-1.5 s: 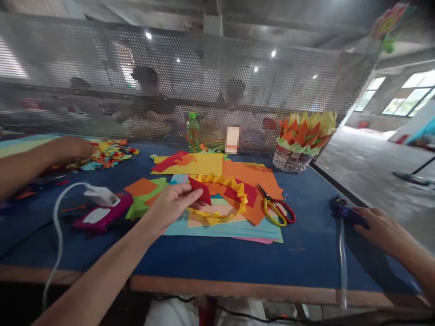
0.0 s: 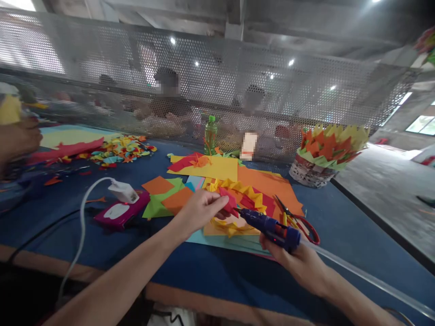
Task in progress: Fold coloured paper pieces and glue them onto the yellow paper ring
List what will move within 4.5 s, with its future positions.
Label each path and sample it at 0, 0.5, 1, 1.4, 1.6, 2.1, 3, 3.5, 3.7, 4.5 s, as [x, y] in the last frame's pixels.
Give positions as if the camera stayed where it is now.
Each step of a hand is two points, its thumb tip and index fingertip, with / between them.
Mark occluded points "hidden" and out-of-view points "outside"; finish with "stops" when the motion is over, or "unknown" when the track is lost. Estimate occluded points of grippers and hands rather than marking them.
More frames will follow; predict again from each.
blue hot glue gun: [273, 229] [272, 231] [272, 231] [273, 231] [273, 232] [273, 232] [273, 233] [309, 217] [357, 218] [369, 229]
folded red paper piece: [228, 201] [230, 205] [230, 206] [230, 206] [231, 206] [229, 202] [225, 199] [220, 193] stops
left hand: [234, 198]/[235, 213] [235, 201]/[238, 217] [235, 202]/[239, 217] [235, 203]/[238, 216] [235, 202]/[238, 216] [233, 199]/[234, 215] [229, 195]/[232, 209] [225, 189]/[224, 201] stops
right hand: [265, 242]/[263, 248] [265, 243]/[263, 249] [266, 243]/[263, 248] [266, 245]/[262, 248] [267, 244]/[265, 252] [267, 247]/[265, 254] [269, 247]/[264, 252] [302, 228]/[302, 228] [357, 231]/[363, 230] [368, 233]/[370, 228]

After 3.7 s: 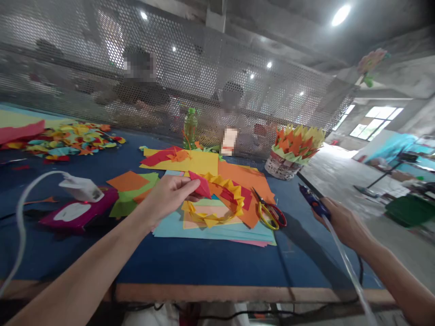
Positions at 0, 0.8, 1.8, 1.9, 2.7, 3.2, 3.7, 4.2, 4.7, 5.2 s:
blue hot glue gun: [314, 203] [322, 211] stops
folded red paper piece: [200, 186] [202, 186] [202, 191] [203, 193] [214, 229] [214, 235] [213, 239] [213, 240] stops
yellow paper ring: [214, 199] [214, 199] [215, 203] [215, 208] [215, 220] [213, 219] [211, 219] stops
left hand: [204, 183]/[206, 191] [206, 183]/[207, 193] [204, 189]/[186, 202] [205, 190]/[185, 204] [214, 228]/[216, 239] [211, 235]/[216, 242] [212, 236]/[213, 249] [213, 239]/[213, 251] [212, 240]/[198, 260] [214, 244]/[196, 265]
right hand: [313, 213]/[318, 211] [321, 214]/[322, 211] [218, 229]/[216, 226] [218, 235]/[216, 234] [219, 255]/[213, 261] [220, 255]/[215, 256] [220, 255]/[216, 251] [222, 252]/[222, 243] [222, 251]/[225, 241] [220, 250]/[226, 238]

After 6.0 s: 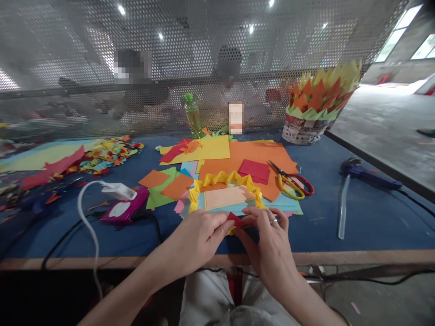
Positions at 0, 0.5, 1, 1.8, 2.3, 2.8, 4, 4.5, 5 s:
folded red paper piece: [235, 220] [233, 225] [233, 226] [234, 225] [232, 225] [231, 227] hidden hidden [223, 150]
yellow paper ring: [226, 202] [226, 203] [225, 203] [223, 202] [223, 201] [225, 201] hidden hidden [233, 151]
left hand: [233, 221]/[220, 239] [236, 233]/[235, 233] [232, 225]/[237, 228] [223, 231]/[238, 219] [218, 232]/[235, 222] [236, 236]/[233, 232] unknown
right hand: [241, 226]/[243, 214] [243, 227]/[243, 213] [241, 228]/[243, 214] [246, 228]/[235, 207] [246, 230]/[233, 209] [265, 236]/[264, 212] [279, 233]/[278, 217] [279, 233]/[277, 217] [276, 237]/[274, 220]

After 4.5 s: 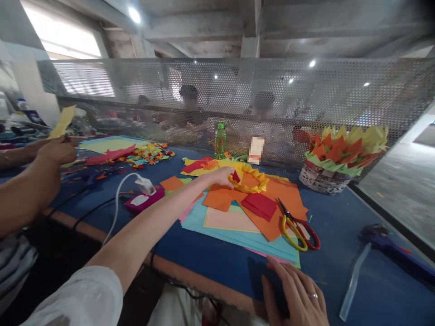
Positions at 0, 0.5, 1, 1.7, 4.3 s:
orange paper square: [219, 198] [217, 198] [219, 208] [226, 261] [234, 261]
right hand: [268, 278]/[270, 259] [264, 281]/[266, 261] [268, 279]/[267, 259] [249, 280]/[238, 275] [249, 268]/[256, 277]

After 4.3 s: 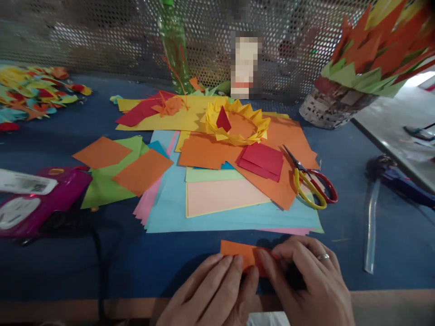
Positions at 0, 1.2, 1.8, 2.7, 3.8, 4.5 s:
orange paper square: [245, 257] [250, 259] [250, 262] [252, 262] [249, 263] [234, 306]
left hand: [239, 299]/[257, 273] [235, 296]/[251, 274] [214, 301]/[236, 274] [200, 293]/[228, 276] [181, 306]/[214, 287] [199, 306]/[219, 312]
right hand: [265, 255]/[277, 266] [267, 258]/[282, 224] [273, 260]/[283, 228] [291, 271]/[276, 240] [256, 261]/[257, 262] [266, 286]/[259, 302]

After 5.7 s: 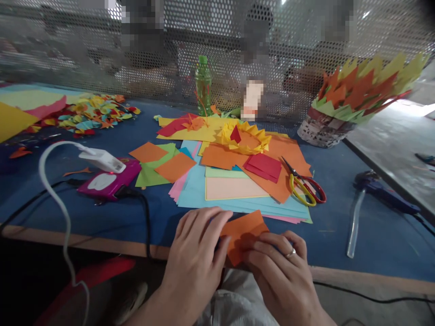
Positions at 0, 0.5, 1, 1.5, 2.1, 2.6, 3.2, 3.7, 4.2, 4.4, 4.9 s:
orange paper square: [244, 236] [242, 232] [242, 227] [239, 227] [239, 226] [240, 226] [239, 227] [241, 228] [241, 227] [251, 227] [249, 230]
left hand: [223, 232]/[234, 216] [215, 258]/[232, 246] [219, 254]/[233, 242] [222, 256]/[229, 246] [223, 259]/[232, 245] [229, 259]/[234, 245] [228, 258]/[234, 246] [224, 255]/[233, 247] [224, 257]/[235, 246] [228, 258]/[237, 242] [237, 252]/[252, 242]
right hand: [256, 253]/[246, 259] [246, 252]/[245, 255] [248, 249]/[247, 252] [246, 244]/[250, 250] [246, 243]/[251, 252] [246, 242]/[251, 247] [247, 242]/[251, 216] [265, 238]/[265, 215] [271, 228]/[258, 225] [279, 238]/[271, 240] [263, 255]/[255, 251]

